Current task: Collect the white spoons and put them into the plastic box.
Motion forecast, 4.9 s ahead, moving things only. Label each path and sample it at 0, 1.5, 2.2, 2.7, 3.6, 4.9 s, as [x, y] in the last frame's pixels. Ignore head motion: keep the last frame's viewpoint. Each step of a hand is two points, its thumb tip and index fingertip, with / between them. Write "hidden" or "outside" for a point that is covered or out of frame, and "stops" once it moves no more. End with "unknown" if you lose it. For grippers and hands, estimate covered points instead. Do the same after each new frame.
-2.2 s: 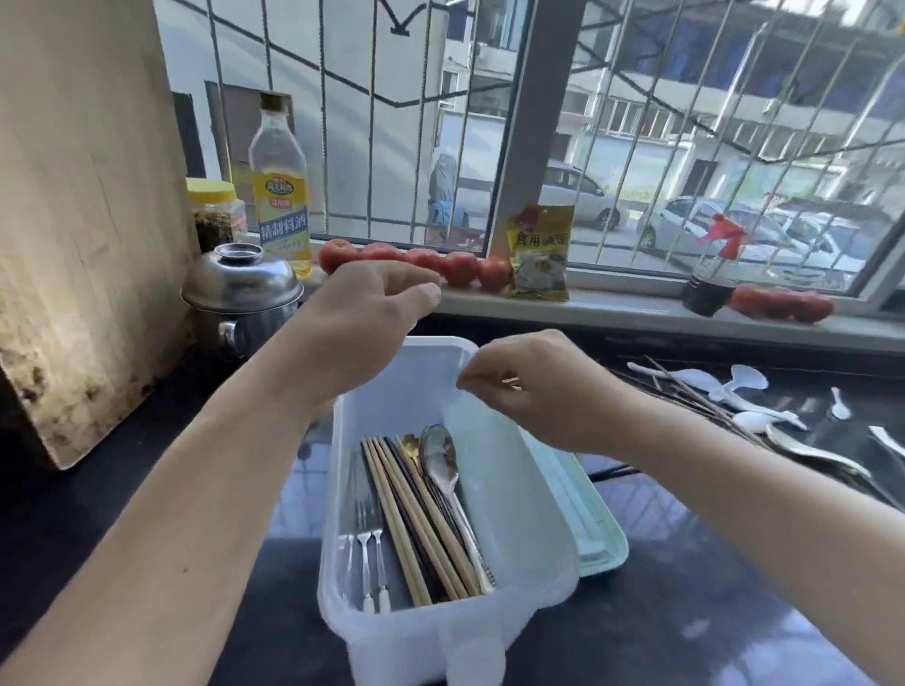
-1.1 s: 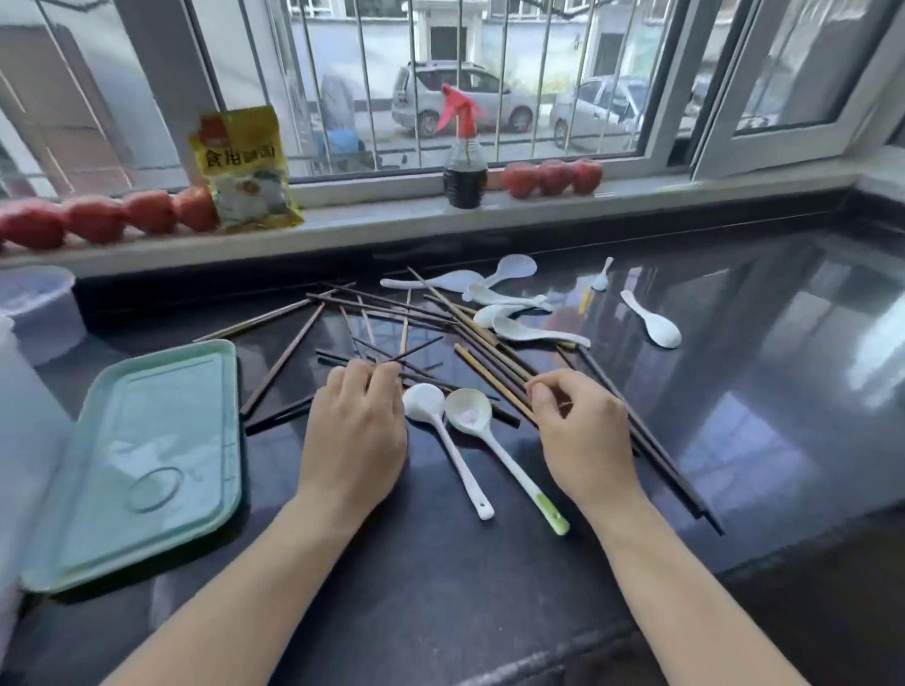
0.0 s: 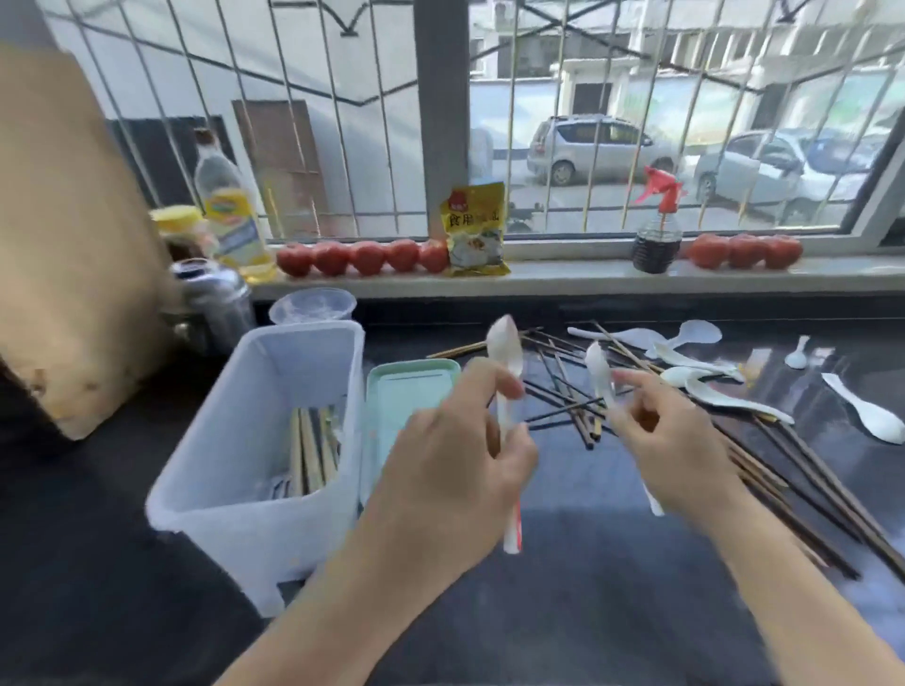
white spoon with green handle tip: [619, 421] [272, 414] [332, 445] [323, 446] [339, 434] [342, 439]
white spoon with red handle tip: [508, 421] [211, 375] [176, 367] [177, 374] [199, 376] [196, 377]
left hand: [521, 425]/[529, 403] [202, 368]/[221, 367] [166, 362]/[187, 361] [167, 364]/[190, 365] [193, 368]/[211, 368] [190, 371]/[209, 370]
right hand: [610, 408]/[601, 383] [356, 435]/[355, 442] [326, 414]/[336, 408] [332, 421]/[342, 417] [344, 408]/[346, 406] [341, 411]/[360, 390]

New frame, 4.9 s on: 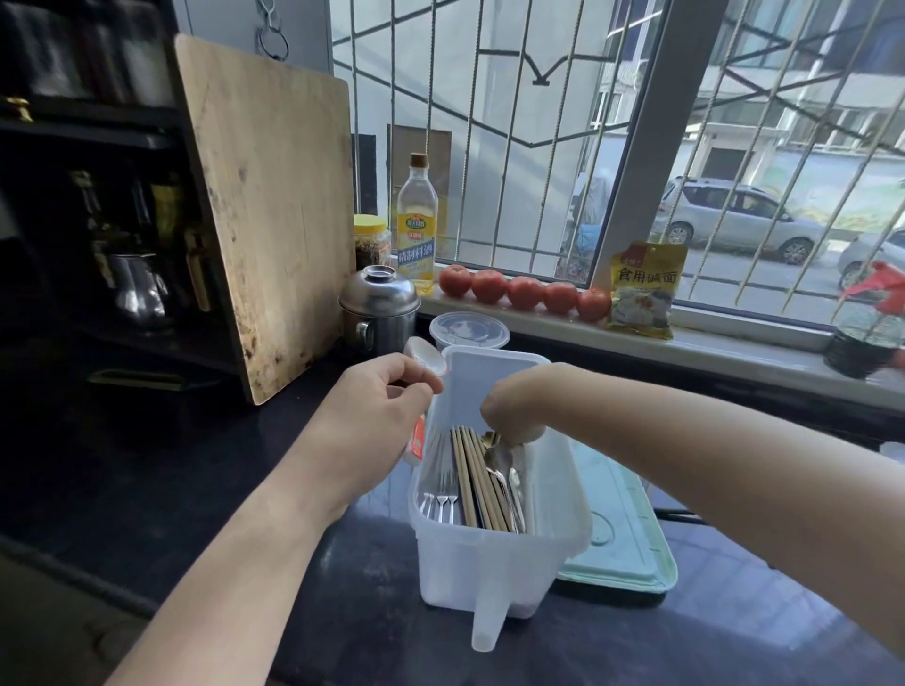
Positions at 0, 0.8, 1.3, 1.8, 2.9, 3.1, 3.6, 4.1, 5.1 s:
white spoon with green handle tip: [515, 481] [511, 468] [518, 507] [515, 482] stops
white spoon with red handle tip: [421, 390] [419, 395] [422, 398] [471, 389] [459, 479] [475, 480] [496, 411] [463, 434] [451, 486]
left hand: [423, 385]/[446, 389] [420, 390]/[442, 396] [421, 395]/[444, 402] [475, 389]/[494, 400] [426, 429]/[434, 418] [433, 432]/[439, 418] [443, 413]/[449, 411] [440, 415]/[448, 415] [421, 417]/[444, 416]
right hand: [500, 447]/[518, 429] [505, 435]/[509, 419] [496, 498]/[519, 475] [473, 315]/[463, 346] [477, 443]/[480, 457] [492, 426]/[497, 443] [535, 353]/[529, 374] [474, 398]/[474, 414] [480, 509]/[480, 523]

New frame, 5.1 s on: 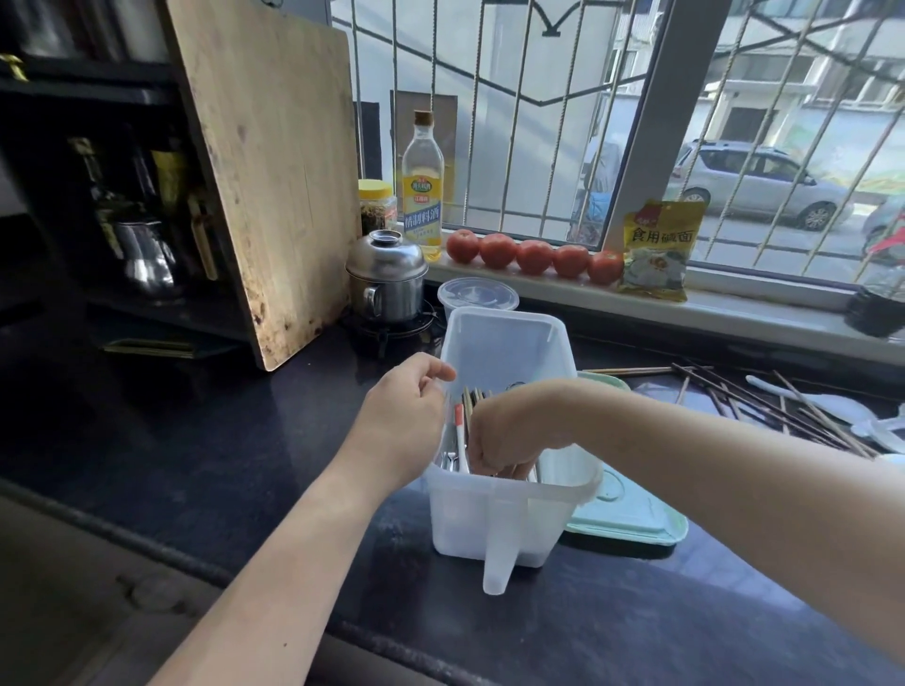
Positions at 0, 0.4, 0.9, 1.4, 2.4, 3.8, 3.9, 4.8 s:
white ceramic soup spoon: hidden outside outside outside [801, 463] [873, 513] [857, 502] hidden
white ceramic soup spoon: hidden hidden outside outside outside outside outside [868, 477]
left hand: [430, 374]/[453, 373] [498, 333]/[525, 313] [847, 515]/[847, 503] [835, 502]/[855, 488] [829, 474]/[837, 460] outside [889, 492]/outside [833, 443]/[858, 472]
right hand: [490, 465]/[491, 478] [555, 364]/[521, 372] outside outside outside [863, 472]/[871, 459] [897, 447]/[889, 444] outside

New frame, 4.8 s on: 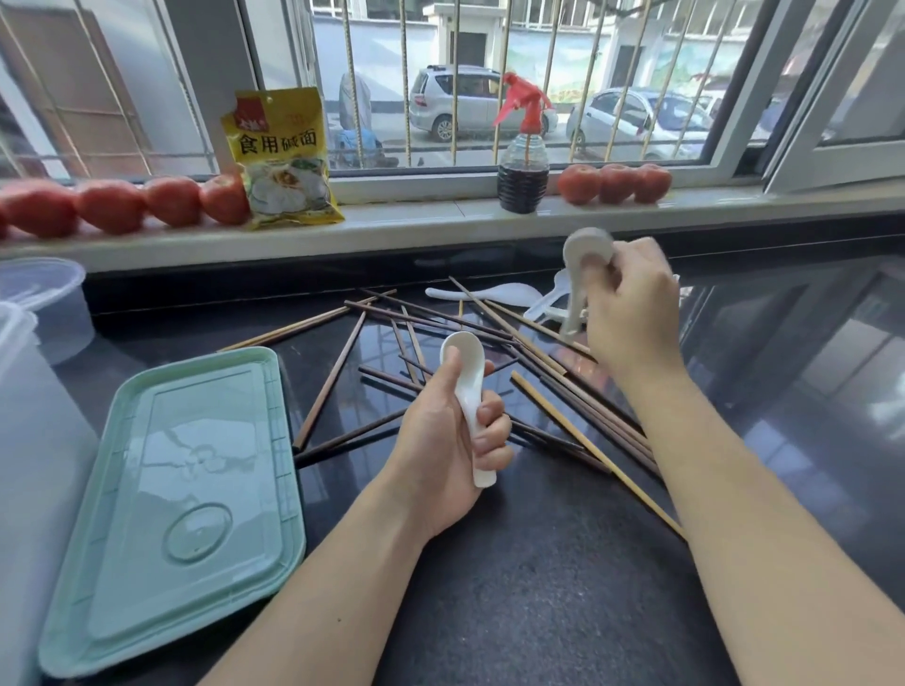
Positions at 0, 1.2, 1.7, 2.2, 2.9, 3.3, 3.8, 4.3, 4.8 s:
white ceramic soup spoon: [581, 269] [468, 377] hidden hidden hidden hidden hidden hidden hidden
white ceramic soup spoon: hidden [558, 278] [483, 373] [471, 372] [474, 378] [427, 389] hidden hidden hidden
white ceramic soup spoon: [674, 296] [674, 296] [674, 296] [674, 296] [635, 302] [551, 274] hidden outside outside
left hand: [459, 351]/[493, 372] [483, 360]/[498, 363] [514, 389]/[490, 352] [494, 384]/[486, 366] [500, 370]/[496, 367] [440, 371]/[456, 397] unknown
right hand: [592, 255]/[578, 269] [565, 269]/[575, 278] [488, 334]/[503, 365] [517, 280]/[508, 327] [647, 334]/[654, 317] [605, 276]/[583, 263] unknown

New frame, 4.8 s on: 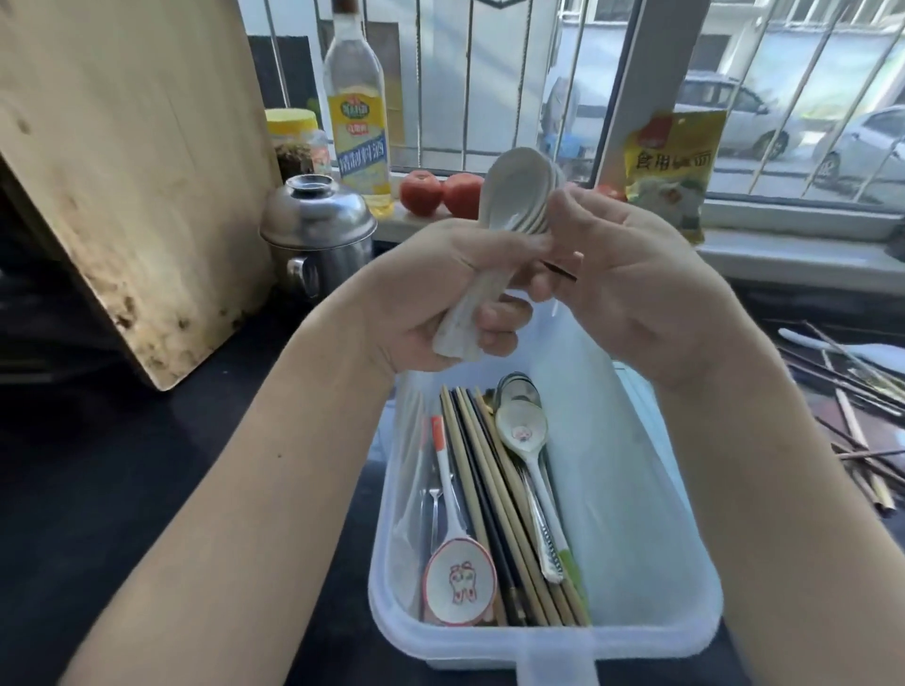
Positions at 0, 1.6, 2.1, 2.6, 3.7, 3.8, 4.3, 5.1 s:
white ceramic soup spoon: hidden hidden hidden hidden [478, 179] [476, 172] [610, 198] [481, 521]
white ceramic soup spoon: hidden hidden [535, 187] [551, 227] [436, 529] stops
white ceramic soup spoon: [506, 219] hidden [437, 527] [437, 527] hidden hidden hidden hidden
left hand: [552, 251]/[563, 261] [507, 218]/[506, 224] [578, 234]/[579, 245] [465, 184]/[474, 206] [504, 188]/[507, 214] [499, 178]/[511, 208] [473, 169]/[493, 220] [464, 174]/[466, 191]

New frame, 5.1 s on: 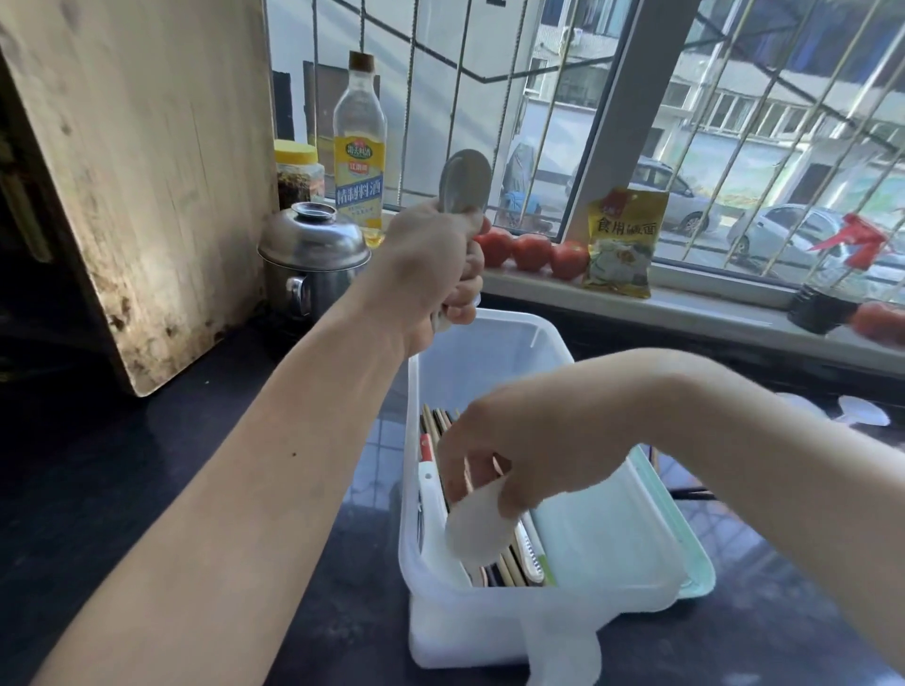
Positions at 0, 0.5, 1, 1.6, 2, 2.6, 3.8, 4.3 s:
white ceramic soup spoon: hidden hidden hidden [450, 215] [456, 212] [476, 225] [431, 506] [466, 520]
white ceramic soup spoon: [461, 198] [462, 202] [503, 234] [479, 409] [447, 487] [436, 525] hidden hidden
white ceramic soup spoon: [481, 518] [451, 525] [437, 526] [437, 526] hidden hidden hidden hidden
left hand: [476, 220]/[478, 233] [477, 221]/[477, 232] [509, 233]/[514, 257] [451, 200]/[472, 218] [458, 209]/[482, 223] [496, 192]/[509, 260] [512, 268]/[507, 275] [585, 285]/[584, 293]
right hand: [495, 505]/[454, 501] [465, 459]/[443, 454] [543, 223]/[524, 248] [532, 370]/[499, 381] [472, 487]/[472, 503] [503, 451]/[478, 483] [452, 552]/[487, 570] [510, 391]/[561, 438]

